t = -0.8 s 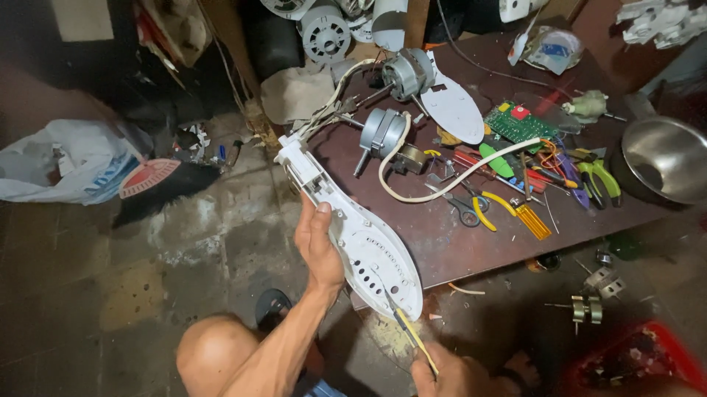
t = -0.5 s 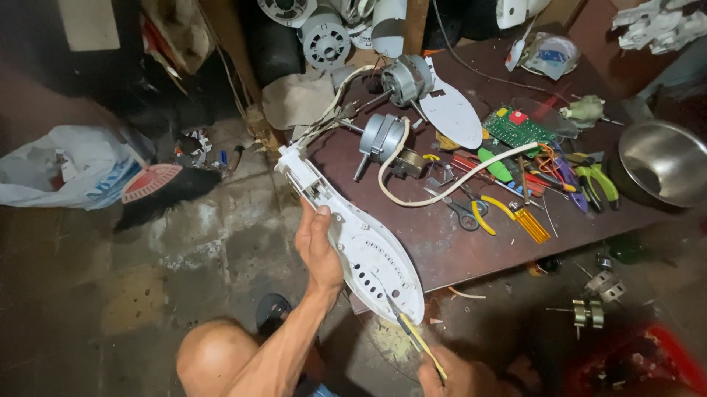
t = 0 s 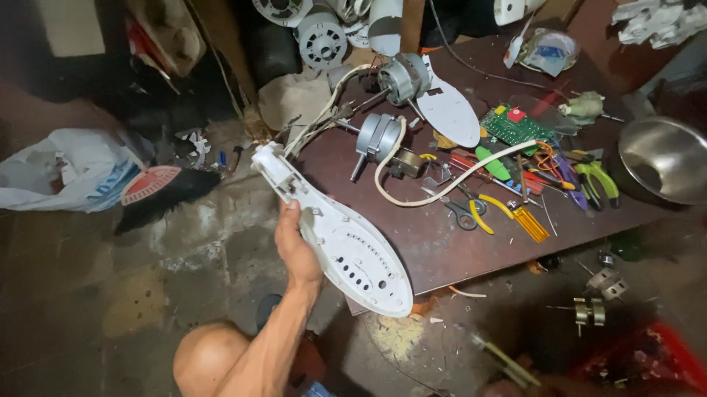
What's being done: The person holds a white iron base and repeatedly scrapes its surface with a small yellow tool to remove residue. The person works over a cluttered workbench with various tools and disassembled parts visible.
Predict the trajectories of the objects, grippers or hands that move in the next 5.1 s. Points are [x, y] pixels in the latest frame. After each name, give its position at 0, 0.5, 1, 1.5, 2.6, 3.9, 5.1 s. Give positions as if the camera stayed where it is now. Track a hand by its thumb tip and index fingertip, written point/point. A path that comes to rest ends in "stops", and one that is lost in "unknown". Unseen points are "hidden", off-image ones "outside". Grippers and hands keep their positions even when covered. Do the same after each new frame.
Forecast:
white plastic iron base: [345, 243] [326, 236] [323, 238] [330, 235] [326, 226] stops
small yellow scraping tool: [507, 362] [436, 313] [432, 310] stops
left hand: [294, 205]/[307, 188] [252, 199]/[298, 182] [251, 202]/[276, 193] [275, 196]/[305, 185] stops
right hand: outside/[530, 391] [436, 324]/[440, 332] [435, 321]/[439, 332] stops

